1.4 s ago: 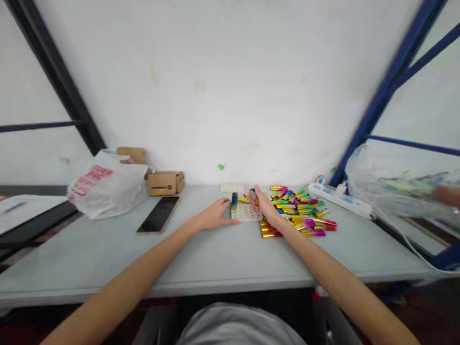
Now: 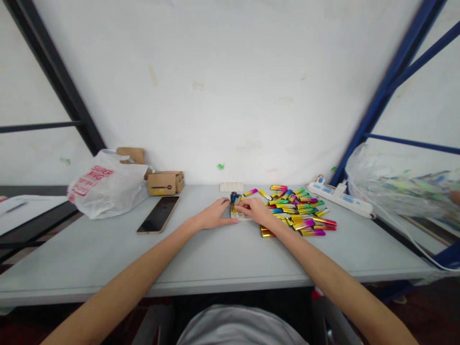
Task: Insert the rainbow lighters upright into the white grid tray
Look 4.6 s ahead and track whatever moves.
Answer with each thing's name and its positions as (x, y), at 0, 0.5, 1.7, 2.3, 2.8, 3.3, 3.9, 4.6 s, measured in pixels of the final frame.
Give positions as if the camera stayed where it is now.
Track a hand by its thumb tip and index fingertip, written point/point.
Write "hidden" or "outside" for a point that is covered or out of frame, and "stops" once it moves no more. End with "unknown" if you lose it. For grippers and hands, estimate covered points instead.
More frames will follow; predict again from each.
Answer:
silver and gold lighter: hidden hidden (245, 200) (253, 195) (251, 196) (254, 192) (251, 196) (236, 207)
right hand: (234, 209)/(239, 213) (233, 209)/(237, 212) (250, 201)/(253, 203) (254, 185)/(253, 185) (247, 191)/(244, 192) (248, 188)/(253, 199) (246, 193)/(253, 201) (235, 203)/(246, 212)

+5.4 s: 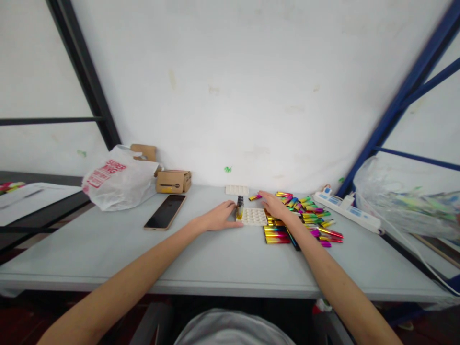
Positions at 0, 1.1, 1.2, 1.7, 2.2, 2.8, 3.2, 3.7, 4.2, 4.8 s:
magenta and gold lighter: (256, 196) (261, 198) (261, 198) (263, 200) (256, 203) (243, 210) stops
right hand: (263, 201)/(255, 195) (260, 189)/(258, 195) (258, 190)/(256, 195) (259, 191)/(266, 206) (253, 193)/(249, 201) (243, 206)/(244, 210) (240, 213)/(243, 215) (264, 198)/(262, 201) (267, 205)/(262, 198) (263, 191)/(263, 189)

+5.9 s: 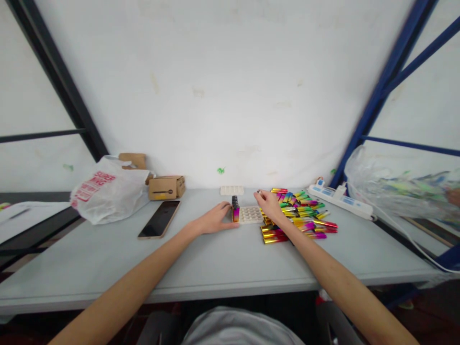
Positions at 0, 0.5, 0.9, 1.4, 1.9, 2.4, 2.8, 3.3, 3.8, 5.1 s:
silver and gold lighter: (260, 196) (251, 203) (244, 203) (241, 203) (242, 203) (242, 203) (242, 203) (242, 203) (242, 203) hidden
green and gold lighter: hidden hidden (266, 197) (266, 197) (263, 200) (257, 200) (262, 191) (260, 192) (261, 196) (242, 205)
right hand: (253, 193)/(260, 203) (246, 196)/(251, 205) (242, 203)/(246, 207) (242, 209)/(242, 210) (262, 199)/(260, 202) (259, 203)/(254, 195) (257, 192)/(258, 184) (253, 188)/(253, 194) (254, 192)/(259, 203) (237, 207)/(247, 209)

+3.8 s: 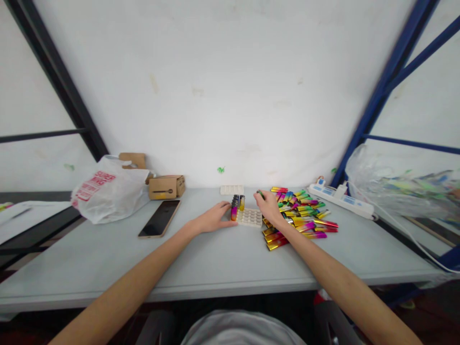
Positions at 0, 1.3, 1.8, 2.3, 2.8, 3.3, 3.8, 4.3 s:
green and gold lighter: (261, 196) (242, 204) stops
red and gold lighter: (280, 190) (280, 190) (276, 189) (272, 193) (269, 197) (262, 194) (262, 192) (261, 197)
right hand: (254, 191)/(259, 202) (237, 206)/(247, 208) (269, 191)/(270, 188) unknown

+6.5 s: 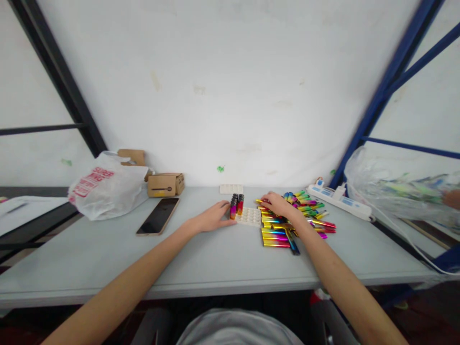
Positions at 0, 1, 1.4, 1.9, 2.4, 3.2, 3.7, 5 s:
red and gold lighter: (262, 201) (261, 192) (264, 195) (258, 199) (257, 196) (243, 207) stops
right hand: (262, 203)/(261, 204) (255, 182)/(255, 195) (263, 186)/(265, 200) (254, 185)/(259, 204) (257, 183)/(253, 200) (238, 206)/(244, 206) (236, 206)/(242, 208) (271, 209)/(270, 209)

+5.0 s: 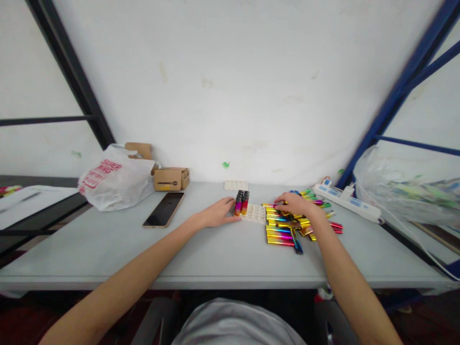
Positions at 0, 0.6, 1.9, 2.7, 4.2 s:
magenta and gold lighter: (279, 203) (268, 195) (265, 194) (263, 195) (244, 208)
right hand: (275, 207)/(274, 207) (267, 195)/(267, 192) (264, 180)/(264, 198) (263, 181)/(260, 200) (271, 188)/(271, 191)

